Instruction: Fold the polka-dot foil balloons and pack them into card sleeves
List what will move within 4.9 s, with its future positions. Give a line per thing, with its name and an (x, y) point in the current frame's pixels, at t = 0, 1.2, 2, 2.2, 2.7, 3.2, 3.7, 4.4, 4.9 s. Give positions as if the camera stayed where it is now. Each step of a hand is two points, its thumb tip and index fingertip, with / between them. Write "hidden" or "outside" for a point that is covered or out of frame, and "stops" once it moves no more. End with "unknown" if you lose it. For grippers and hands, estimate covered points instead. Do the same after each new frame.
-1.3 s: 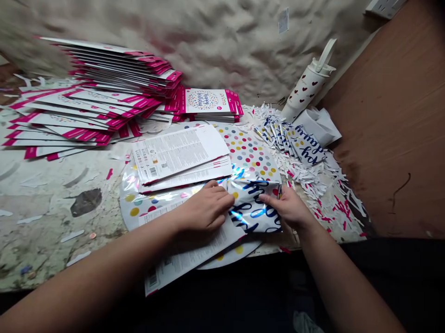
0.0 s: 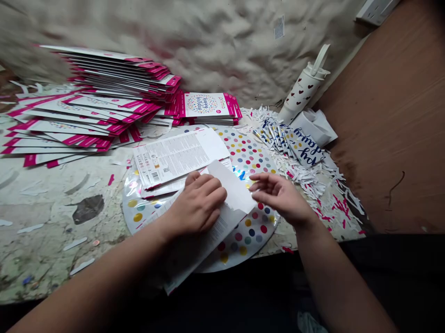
pink and white card sleeve: (212, 225) (243, 234) (247, 231) (245, 220) (226, 197) (228, 190) (231, 188) (233, 181) (273, 180)
left hand: (221, 208)/(223, 205) (229, 212)/(226, 226) (229, 215)/(227, 224) (231, 210)/(229, 221) (210, 233)/(226, 225) (220, 219)/(216, 214) (227, 227)/(223, 239) (216, 210)/(215, 222) (207, 207)/(217, 170)
right hand: (243, 204)/(239, 187) (241, 205)/(234, 206) (283, 190)/(276, 188) (270, 205)/(272, 181) (253, 234)/(239, 228) (242, 219)/(241, 217) (245, 219)/(232, 205) (228, 214)/(232, 219) (275, 191)/(272, 182)

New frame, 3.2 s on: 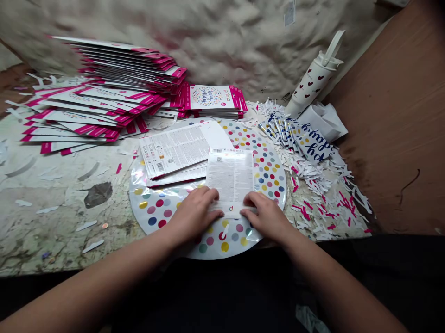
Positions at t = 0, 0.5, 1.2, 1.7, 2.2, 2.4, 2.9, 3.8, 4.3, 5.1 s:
pink and white card sleeve: (230, 182) (233, 181) (236, 173) (275, 172) (104, 41) stops
pink and white card sleeve: (182, 148) (182, 148) (182, 148) (182, 148) (182, 148) (182, 148) (186, 137) (214, 220) (210, 233) (212, 228)
folded polka-dot foil balloon: (313, 143) (313, 143) (313, 143) (313, 143) (313, 143) (313, 143) (307, 138) (275, 196) (269, 195) (259, 193)
left hand: (221, 211)/(218, 206) (228, 217)/(224, 229) (218, 200)/(216, 212) (208, 194)/(218, 155) (99, 28)/(108, 34) (169, 96)/(163, 81) (187, 161)/(198, 152) (218, 219)/(226, 203) (237, 206)/(240, 205) (241, 213)/(239, 211)
right hand: (244, 212)/(243, 209) (246, 211)/(234, 197) (230, 204)/(233, 210) (277, 180)/(274, 171) (251, 178)/(249, 168) (260, 179)/(255, 175) (307, 149)/(307, 143) (278, 195)/(274, 191) unknown

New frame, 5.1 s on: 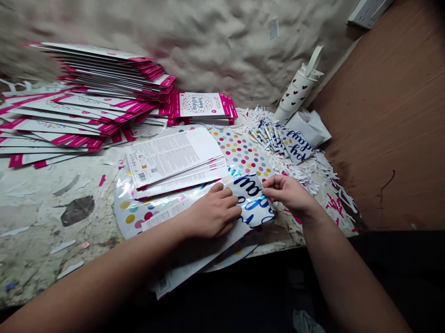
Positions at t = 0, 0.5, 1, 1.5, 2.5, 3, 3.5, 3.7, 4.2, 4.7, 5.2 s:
pink and white card sleeve: (203, 240) (212, 221) (226, 188) (233, 234) (240, 234) (242, 243) (251, 246) (250, 247) (249, 237) (252, 241) (242, 196)
left hand: (234, 222)/(231, 220) (225, 211)/(225, 208) (213, 221)/(209, 177) (222, 212)/(216, 227) (227, 214)/(224, 233) (232, 219)/(228, 248) (241, 222)/(240, 246) (240, 227)/(236, 254) (238, 220)/(237, 245) (239, 220)/(237, 245) (235, 217)/(232, 200)
right hand: (255, 194)/(258, 190) (240, 215)/(237, 193) (244, 212)/(252, 189) (232, 204)/(226, 206) (255, 206)/(244, 205) (248, 206)/(244, 212) (246, 218)/(238, 223) (242, 224)/(240, 231) (251, 210)/(248, 206) (245, 208)/(246, 206) (258, 219)/(248, 191)

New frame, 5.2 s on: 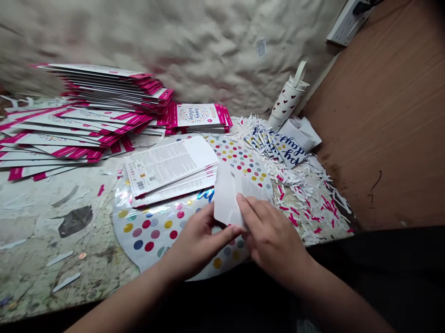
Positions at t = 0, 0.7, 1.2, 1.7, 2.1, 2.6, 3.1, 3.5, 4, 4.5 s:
pink and white card sleeve: (238, 199) (217, 197) (215, 190) (220, 192) (225, 195) (223, 201) (229, 179) (56, 42) (96, 68) (96, 68)
pink and white card sleeve: (171, 164) (171, 164) (171, 164) (171, 164) (171, 164) (171, 164) (171, 164) (171, 164) (172, 163) (185, 200)
folded polka-dot foil balloon: (289, 152) (289, 152) (289, 152) (289, 152) (289, 152) (289, 152) (289, 152) (289, 152) (287, 148) (276, 133)
left hand: (232, 220)/(229, 203) (206, 252)/(213, 243) (207, 216)/(203, 214) (211, 221)/(215, 228) (206, 211)/(209, 211) (203, 210)/(203, 217) (205, 210)/(209, 189) (71, 55)/(83, 50) (189, 183)/(188, 167) (220, 217)/(223, 203)
right hand: (255, 222)/(244, 194) (234, 241)/(225, 239) (228, 216)/(226, 212) (229, 225)/(217, 213) (224, 238)/(213, 225) (231, 210)/(223, 212) (256, 164)/(248, 161) (226, 188)/(221, 187) (284, 161)/(289, 151) (274, 155)/(271, 147)

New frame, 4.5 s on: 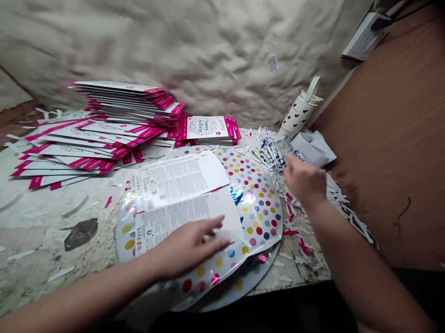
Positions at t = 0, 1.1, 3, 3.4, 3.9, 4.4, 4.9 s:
pink and white card sleeve: (188, 222) (191, 273) (234, 231) (234, 263) (235, 270) (233, 256) (243, 266)
folded polka-dot foil balloon: (286, 151) (252, 214) hidden hidden hidden hidden hidden
left hand: (224, 244)/(227, 225) (217, 234)/(219, 233) unknown
right hand: (284, 174)/(281, 164) (263, 208)/(260, 203) (256, 223)/(258, 198) (240, 224)/(232, 224) (235, 237)/(228, 241) (292, 212)/(286, 211) (294, 211)/(287, 204)

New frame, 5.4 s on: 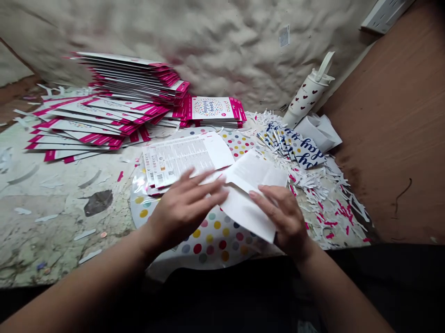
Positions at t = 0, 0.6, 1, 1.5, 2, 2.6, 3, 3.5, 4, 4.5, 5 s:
pink and white card sleeve: (252, 190) (256, 188) (254, 207) (253, 202) (249, 204) (238, 192) (236, 194) (248, 182) (121, 51) stops
pink and white card sleeve: (188, 156) (188, 156) (188, 156) (188, 156) (188, 156) (188, 156) (188, 156) (188, 156) (188, 156) (193, 156) (217, 262)
folded polka-dot foil balloon: (307, 152) (307, 152) (307, 152) (307, 152) (307, 152) (307, 152) (307, 152) (307, 152) (307, 152) (296, 145) (247, 205)
left hand: (213, 209)/(224, 194) (236, 230)/(244, 195) (238, 251)/(242, 237) (233, 214)/(237, 206) (233, 222)/(230, 227) (226, 216)/(226, 221) (215, 205)/(217, 205) (186, 172)/(200, 157) (167, 95)/(160, 79) (195, 191)/(206, 177) (232, 199)/(237, 210)
right hand: (260, 220)/(249, 200) (248, 239)/(250, 194) (259, 259)/(252, 243) (260, 246)/(253, 228) (261, 252)/(244, 235) (235, 229)/(231, 217) (258, 217)/(256, 222) (277, 172)/(276, 155) (276, 176)/(271, 173) (305, 153)/(305, 150) (257, 201)/(263, 174)

